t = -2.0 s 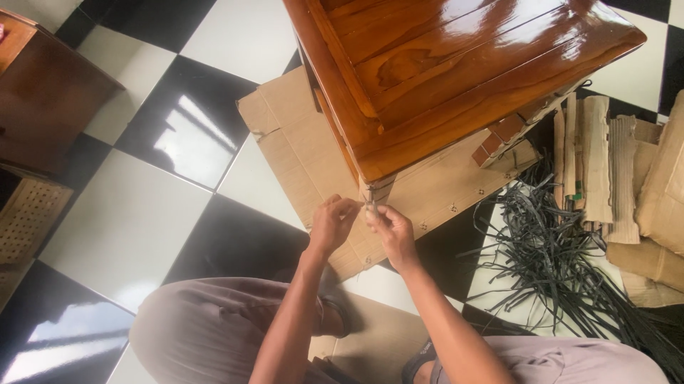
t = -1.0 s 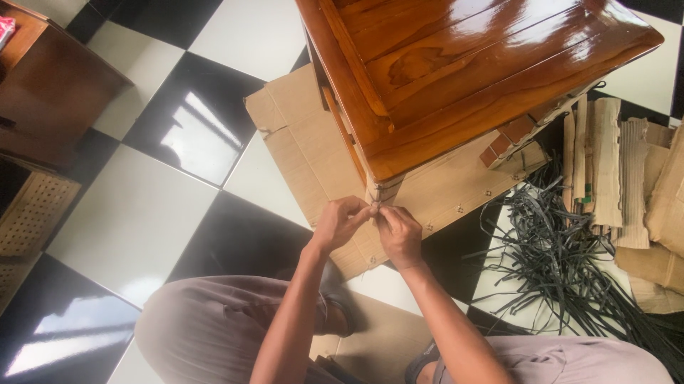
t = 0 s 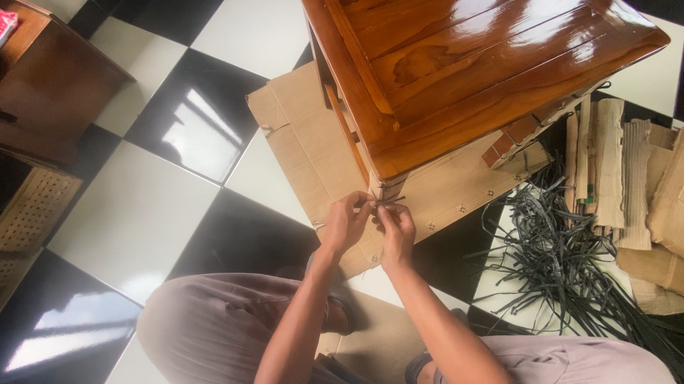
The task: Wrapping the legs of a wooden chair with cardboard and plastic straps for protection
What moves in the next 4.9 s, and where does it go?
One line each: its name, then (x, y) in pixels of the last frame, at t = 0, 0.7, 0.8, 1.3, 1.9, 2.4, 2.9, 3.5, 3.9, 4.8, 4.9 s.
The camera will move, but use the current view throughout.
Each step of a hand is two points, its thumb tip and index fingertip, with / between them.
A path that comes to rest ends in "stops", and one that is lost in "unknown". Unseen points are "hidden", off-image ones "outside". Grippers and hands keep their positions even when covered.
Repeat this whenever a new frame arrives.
left hand: (371, 205)/(373, 203) (372, 217)/(379, 208) (374, 216)/(381, 207) (373, 219)/(379, 209) (373, 212)/(376, 207) (370, 209)/(375, 204) (369, 205)/(372, 201) (379, 211)/(371, 201) (374, 214)/(366, 200) (430, 279)/(428, 279) (432, 280)/(431, 280)
right hand: (380, 206)/(385, 208) (380, 207)/(379, 208) (379, 205)/(379, 208) (381, 202)/(377, 206) (381, 205)/(379, 212) (376, 213)/(377, 214) (375, 217)/(376, 218) (372, 226)/(374, 232) (382, 243)/(383, 239) (473, 283)/(479, 283) (480, 286)/(486, 286)

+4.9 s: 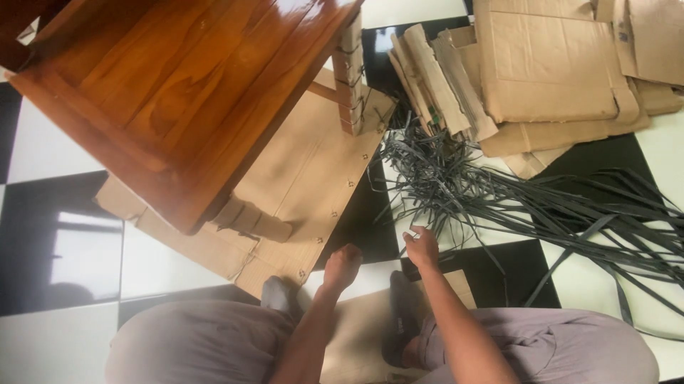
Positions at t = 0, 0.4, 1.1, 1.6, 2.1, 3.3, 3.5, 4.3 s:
black plastic strap: hidden (434, 218) (374, 218) (362, 235) (361, 233) (323, 234) (314, 238) (296, 227)
left hand: (358, 256)/(359, 255) (359, 257)/(361, 257) (362, 231)/(368, 236) (347, 225)/(348, 227) (335, 220)/(336, 220) (324, 234)/(321, 233) (315, 237)/(317, 244) (249, 236)/(253, 236)
right hand: (406, 233)/(413, 228) (419, 232)/(427, 222) (379, 231)/(381, 222) (374, 258)/(374, 257) (391, 244)/(391, 248) (335, 239)/(335, 233) (319, 245)/(322, 240) (328, 216)/(335, 216)

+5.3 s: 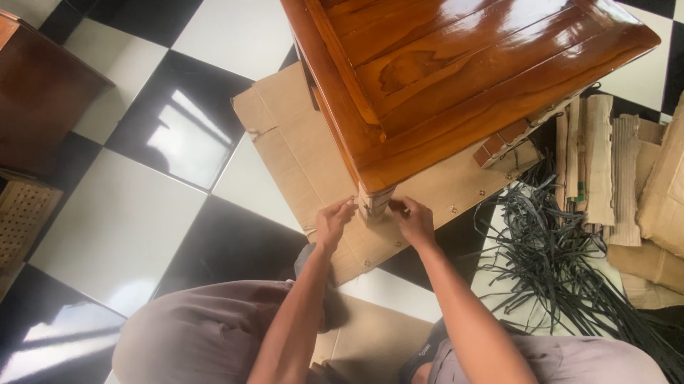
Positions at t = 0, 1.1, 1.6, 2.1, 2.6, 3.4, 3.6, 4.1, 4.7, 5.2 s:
black plastic strap: (372, 210) (363, 238) (364, 240) (371, 235) (366, 227) stops
left hand: (352, 202)/(353, 199) (365, 225)/(363, 224) (368, 229)/(367, 228) (366, 234)/(365, 232) (369, 237)/(365, 235) (358, 236)/(359, 233) (359, 225)/(357, 223) (360, 214)/(365, 217) (364, 225)/(365, 219) (362, 227)/(358, 226)
right hand: (391, 207)/(392, 211) (361, 252)/(361, 258) (363, 255)/(365, 262) (380, 246)/(380, 247) (364, 228)/(367, 226) stops

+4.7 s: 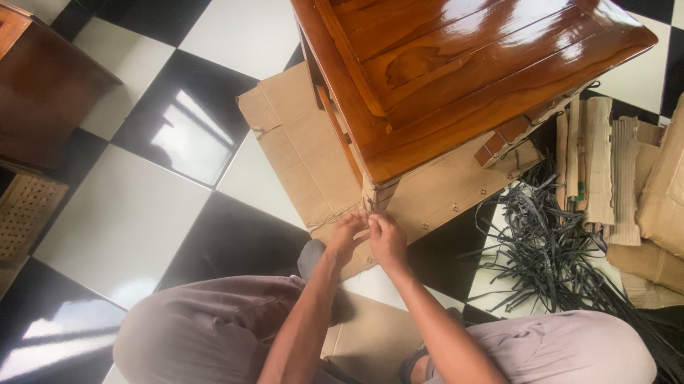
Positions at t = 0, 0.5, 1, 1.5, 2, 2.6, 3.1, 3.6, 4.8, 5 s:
left hand: (366, 219)/(368, 214) (365, 221)/(361, 220) (359, 213)/(357, 213) (355, 211)/(354, 209) (362, 227)/(363, 224) (364, 217)/(364, 220) (365, 217)/(365, 219) (366, 216)/(366, 216) (366, 221)/(367, 216) (364, 223)/(369, 217)

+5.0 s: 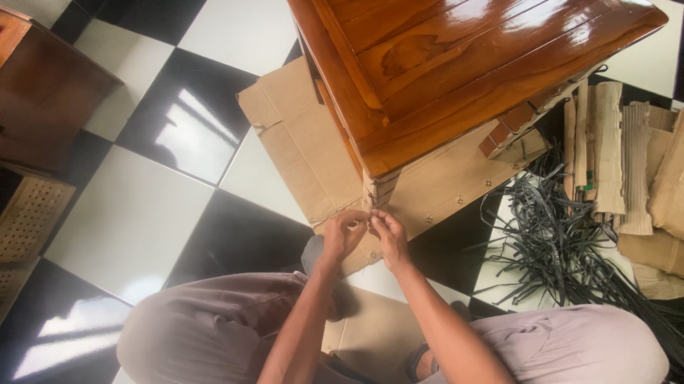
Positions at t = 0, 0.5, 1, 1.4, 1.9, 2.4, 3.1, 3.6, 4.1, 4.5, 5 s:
black plastic strap: (370, 215) (372, 215) (372, 213) (371, 212) (372, 214) (373, 212) (381, 203) stops
black plastic strap: hidden hidden hidden hidden hidden hidden hidden hidden hidden (489, 261) (463, 246)
left hand: (365, 223)/(370, 217) (368, 220)/(369, 212) (366, 218)/(369, 212) (366, 217)/(366, 214) (363, 209)/(364, 204) (365, 208)/(367, 205) (387, 233)/(387, 235) (421, 270)/(417, 274) (420, 275)/(420, 277) (410, 272)/(410, 273) (423, 247)/(416, 248)
right hand: (371, 216)/(369, 209) (372, 215)/(369, 211) (373, 217)/(370, 214) (370, 217)/(369, 215) (372, 223)/(372, 224) (370, 225)/(369, 228) (400, 244)/(400, 242) (459, 274)/(465, 272) (479, 266)/(492, 258) (481, 267)/(486, 263) (436, 260)/(438, 245)

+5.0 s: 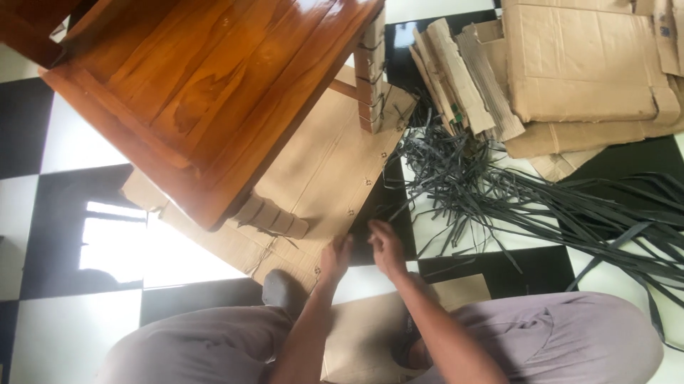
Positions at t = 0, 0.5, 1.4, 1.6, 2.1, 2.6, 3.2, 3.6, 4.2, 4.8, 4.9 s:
black plastic strap: (389, 217) (346, 236) (352, 223) (346, 228) (322, 235) (321, 240) (323, 196) (303, 208) (300, 213) (301, 234) (304, 235)
left hand: (349, 237)/(349, 239) (340, 231)/(342, 232) (358, 227)/(357, 217) (343, 229)/(345, 226) (322, 235)/(324, 236) (323, 242)/(324, 242) (280, 228)/(284, 231) (272, 213)/(277, 210) (272, 223)/(279, 221) (287, 238)/(288, 241) (294, 238)/(295, 240)
right hand: (372, 241)/(368, 227) (348, 261)/(347, 258) (359, 229)/(357, 229) (359, 238)/(361, 239) (326, 242)/(332, 244) (326, 250)/(327, 245) (332, 212)/(334, 215) (297, 205)/(300, 203) (296, 210)/(304, 217) (310, 237)/(311, 237) (310, 243)/(312, 240)

